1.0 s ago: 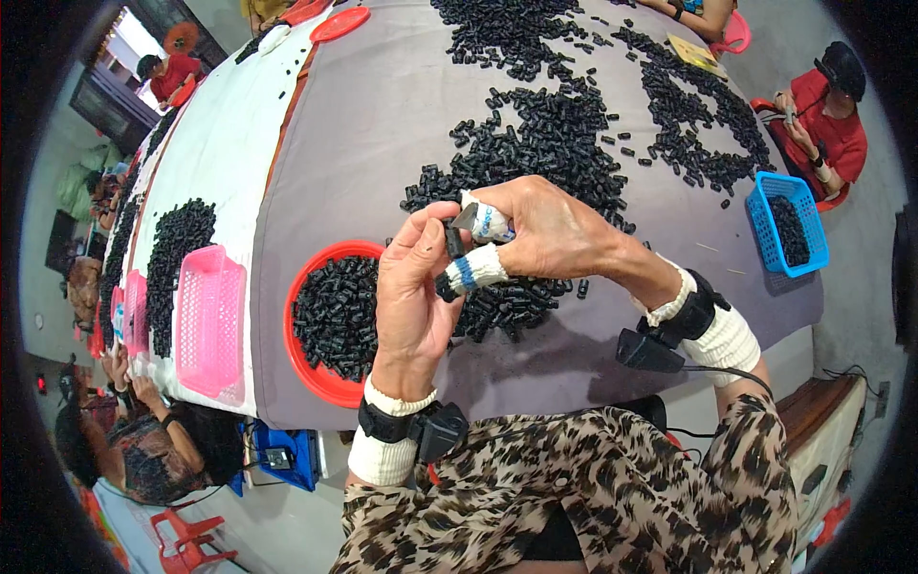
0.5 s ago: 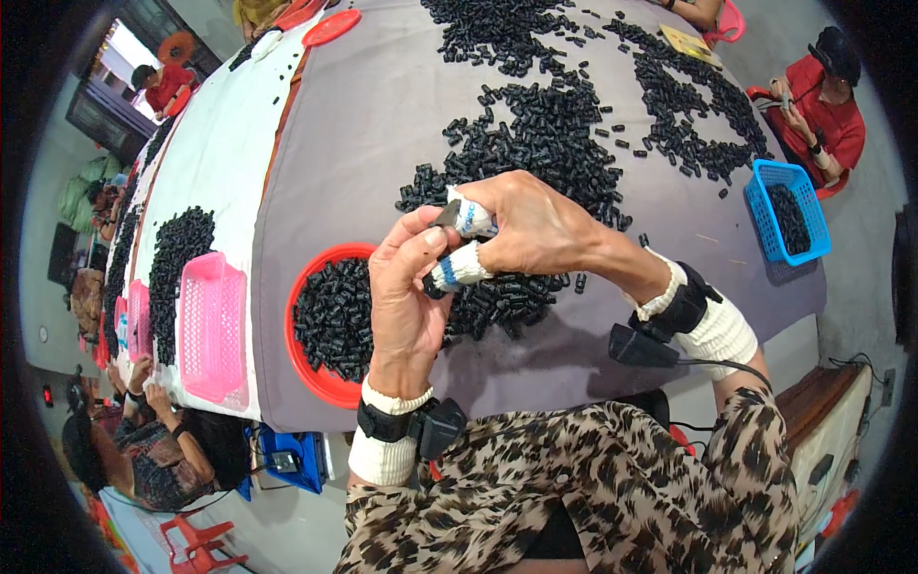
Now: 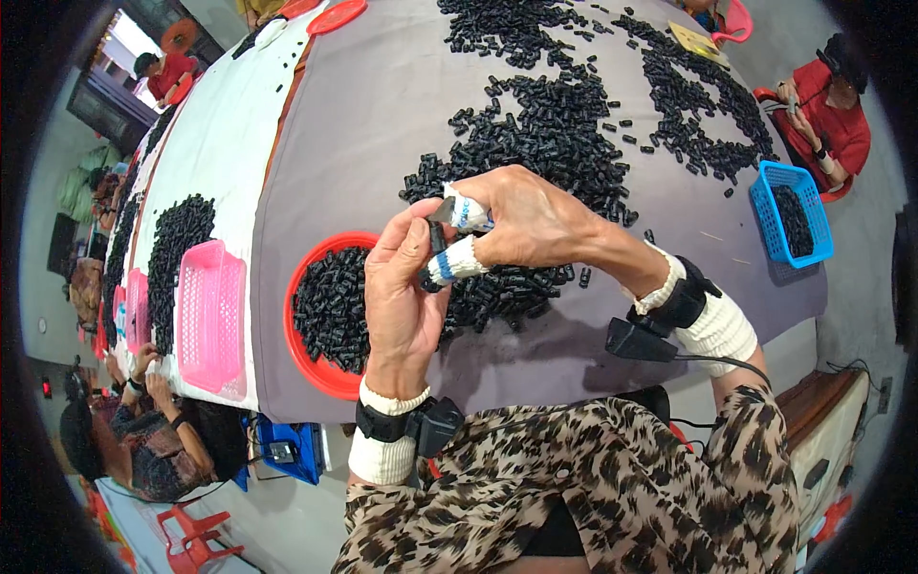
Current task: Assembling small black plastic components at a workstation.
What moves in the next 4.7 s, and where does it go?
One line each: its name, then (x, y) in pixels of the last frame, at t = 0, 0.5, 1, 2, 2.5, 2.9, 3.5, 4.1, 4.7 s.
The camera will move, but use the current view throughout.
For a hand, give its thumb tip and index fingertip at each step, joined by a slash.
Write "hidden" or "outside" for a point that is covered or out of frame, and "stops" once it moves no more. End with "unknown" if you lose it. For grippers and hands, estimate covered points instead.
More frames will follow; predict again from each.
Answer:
small metal blade with wrapped handle: (443, 211) (444, 220) (449, 227) (458, 194) (503, 195) (485, 185) (469, 197) (459, 203) (459, 195)
left hand: (411, 221)/(430, 202) (414, 225)/(429, 204) (422, 225)/(434, 207) (325, 267)/(325, 254) (491, 297)/(498, 280) (495, 279)/(496, 265) (405, 219)/(426, 203) (412, 223)/(423, 202) (423, 225)/(431, 193)
right hand: (448, 271)/(463, 237) (452, 269)/(471, 239) (455, 270)/(474, 243) (465, 222)/(486, 213) (524, 223)/(529, 224) (514, 212)/(514, 210) (466, 242)/(474, 222) (451, 257)/(458, 230) (455, 254)/(466, 224)

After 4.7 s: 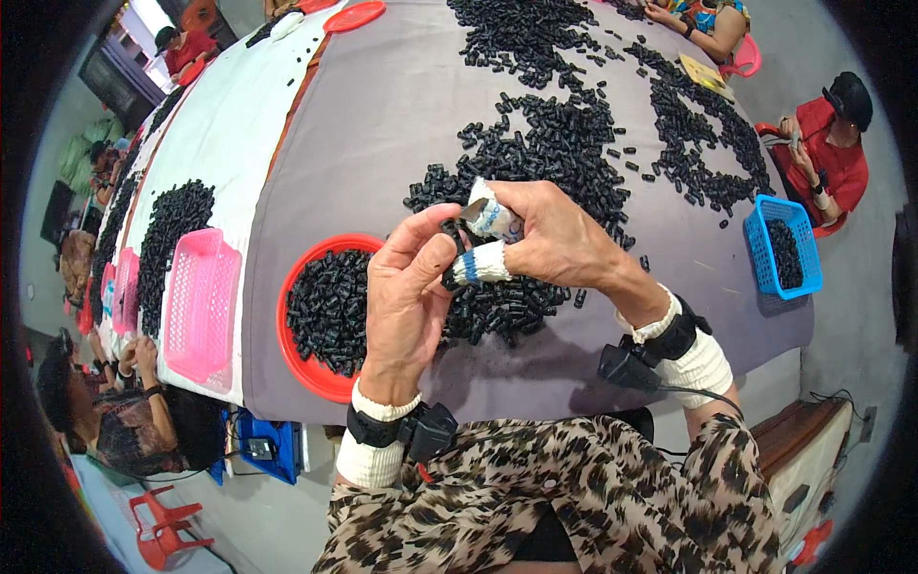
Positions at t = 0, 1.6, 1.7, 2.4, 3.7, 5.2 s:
small metal blade with wrapped handle: (473, 210) (470, 221) (468, 222) stops
small black plastic cylinder: (455, 238) (456, 244) (456, 246) (457, 253) (463, 258) (453, 255)
left hand: (438, 236)/(447, 205) (430, 238)/(446, 208) (428, 239)/(445, 209) (433, 238)/(449, 210) (440, 244)/(453, 223) (434, 241)/(443, 218)
right hand: (465, 266)/(477, 238) (475, 268)/(481, 248) (474, 268)/(481, 247) (472, 273)/(485, 252) (471, 287)/(496, 254) (474, 280)/(482, 250)

